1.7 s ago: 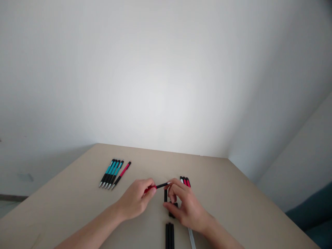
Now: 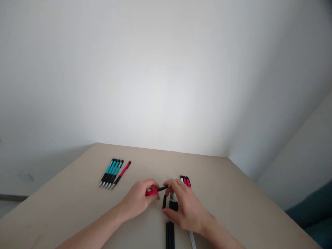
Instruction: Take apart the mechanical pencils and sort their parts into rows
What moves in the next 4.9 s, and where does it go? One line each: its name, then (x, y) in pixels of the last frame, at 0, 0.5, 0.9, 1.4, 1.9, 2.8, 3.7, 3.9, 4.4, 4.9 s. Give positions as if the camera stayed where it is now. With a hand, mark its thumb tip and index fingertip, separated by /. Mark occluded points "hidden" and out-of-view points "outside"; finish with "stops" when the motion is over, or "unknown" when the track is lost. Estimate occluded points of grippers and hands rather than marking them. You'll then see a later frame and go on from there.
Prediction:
red pen barrel: (151, 192) (150, 188) (150, 187) (149, 187) (148, 185) (148, 185) (148, 185) (148, 185) (148, 185) (151, 192)
black inner tube: (163, 188) (161, 183) (161, 182) (161, 182) (159, 179) (159, 179) (159, 179) (159, 179) (159, 180) (163, 192)
white ink refill: hidden hidden hidden hidden (165, 177) (165, 176) (165, 176) (165, 176) (166, 177) (170, 192)
left hand: (158, 196)/(160, 195) (157, 190)/(156, 195) (157, 188)/(155, 194) (157, 188)/(155, 193) (156, 185)/(154, 192) (156, 184)/(154, 191) (155, 184)/(154, 191) (155, 185)/(154, 191) (156, 185)/(154, 192) (159, 194)/(155, 200)
right hand: (169, 212)/(163, 185) (169, 216)/(168, 171) (171, 214)/(170, 171) (172, 217)/(169, 171) (177, 212)/(170, 192) outside/(167, 225) outside/(165, 239) outside/(166, 242) (172, 216)/(174, 218) (178, 183)/(179, 187)

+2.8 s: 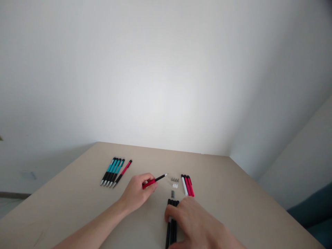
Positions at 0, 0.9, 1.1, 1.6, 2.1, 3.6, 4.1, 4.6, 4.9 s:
red pen barrel: (149, 183) (149, 183) (149, 184) (149, 184) (152, 190) (149, 181) (155, 183) (149, 182) (149, 184)
black inner tube: (160, 178) (160, 178) (160, 177) (161, 179) (164, 191) (160, 178) (165, 182) (161, 181) (159, 181)
white ink refill: (167, 174) (167, 174) (166, 175) (167, 176) (171, 191) (165, 177) (171, 182) (167, 180) (165, 180)
left hand: (157, 183)/(155, 190) (156, 183)/(155, 190) (156, 183)/(155, 190) (158, 184)/(155, 191) (160, 192)/(156, 198) (156, 181)/(153, 188) (159, 184)/(159, 188) (156, 185)/(156, 187) (155, 185)/(155, 188)
right hand: outside/(169, 223) outside/(167, 237) outside/(168, 241) (173, 214)/(175, 217) (179, 181)/(180, 186) (195, 173)/(196, 183) (196, 172)/(197, 182) (187, 175)/(188, 184) (190, 175)/(189, 181)

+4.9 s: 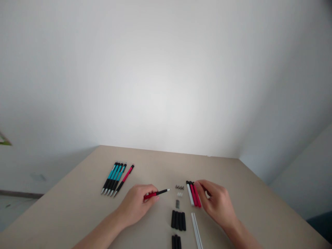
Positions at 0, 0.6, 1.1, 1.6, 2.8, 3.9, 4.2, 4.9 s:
red pen barrel: (150, 195) (152, 196) (153, 199) (157, 206) (158, 203) (157, 205) stops
black inner tube: (162, 192) (164, 192) (166, 197) (168, 207) (167, 202) (165, 204) (167, 204) (169, 202)
white ink refill: (169, 190) (171, 191) (173, 196) hidden hidden hidden hidden hidden
left hand: (157, 196)/(157, 200) (160, 200)/(159, 204) (161, 205)/(160, 208) (165, 214)/(165, 211) (164, 205)/(160, 215) (164, 207)/(158, 220) (164, 206)/(159, 221) (163, 205)/(157, 217)
right hand: (196, 187)/(195, 193) (191, 192)/(190, 197) (180, 204)/(177, 196) (171, 205)/(175, 215) (171, 202)/(172, 210) (169, 202)/(170, 213) (170, 202)/(167, 207) (171, 203)/(166, 201)

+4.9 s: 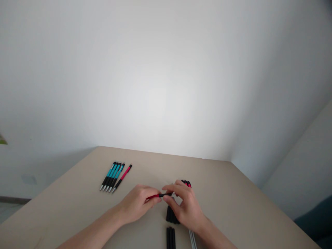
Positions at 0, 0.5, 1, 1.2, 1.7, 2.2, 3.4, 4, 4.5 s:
black inner tube: (165, 194) (164, 194) (165, 194) (165, 193) (166, 194) (166, 195) (172, 189) (167, 195) (164, 200)
left hand: (159, 197)/(153, 208) (160, 197)/(154, 208) (160, 196)/(154, 209) (159, 196)/(154, 208) (161, 198)/(159, 206) (161, 196)/(157, 209) (157, 191)/(154, 201) (162, 196)/(151, 205) (160, 193)/(150, 204)
right hand: (166, 194)/(162, 192) (168, 193)/(164, 184) (170, 192)/(165, 181) (170, 193)/(165, 181) (170, 193)/(164, 183) (169, 193)/(164, 186) (175, 190)/(175, 193) (169, 196)/(169, 199) (164, 204)/(162, 199)

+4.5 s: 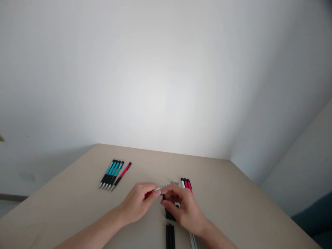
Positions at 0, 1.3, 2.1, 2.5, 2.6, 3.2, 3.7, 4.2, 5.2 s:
black inner tube: (164, 198) (164, 239) (164, 243) (165, 244) (166, 241) (164, 240) (166, 242) (166, 244) (168, 246)
small metal spring: (164, 186) (162, 181) stops
left hand: (160, 191)/(150, 202) (157, 186)/(155, 197) stops
right hand: (164, 202)/(162, 196) (174, 224)/(159, 238) (172, 227)/(160, 243) (174, 230)/(159, 245) (175, 227)/(158, 239) (175, 225)/(161, 234) (175, 227)/(161, 236) (180, 239)/(161, 248) outside

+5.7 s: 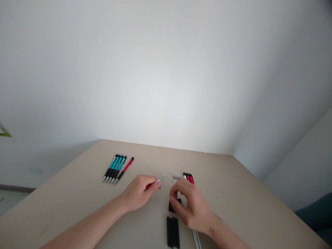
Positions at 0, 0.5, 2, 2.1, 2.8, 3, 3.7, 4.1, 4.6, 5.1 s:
white ink refill: (159, 180) (163, 184) (162, 181) (162, 181) (161, 181) (162, 181) (168, 183) (176, 195) (176, 218) (197, 224)
small metal spring: (165, 176) (174, 182) (177, 193) stops
left hand: (161, 183)/(157, 194) (161, 187)/(151, 198) (159, 185)/(150, 195) (159, 185)/(149, 195) (160, 184)/(150, 196) (160, 184)/(151, 196) (160, 185)/(155, 197) (160, 193)/(159, 204) (163, 199)/(164, 206) (162, 193)/(164, 193)
right hand: (175, 202)/(172, 201) (177, 181)/(176, 186) (185, 193)/(177, 197) (185, 193)/(177, 197) (185, 192)/(177, 198) (184, 191)/(177, 195) (180, 179)/(182, 188) (170, 200)/(172, 212) (164, 205)/(168, 215) (194, 207)/(197, 212)

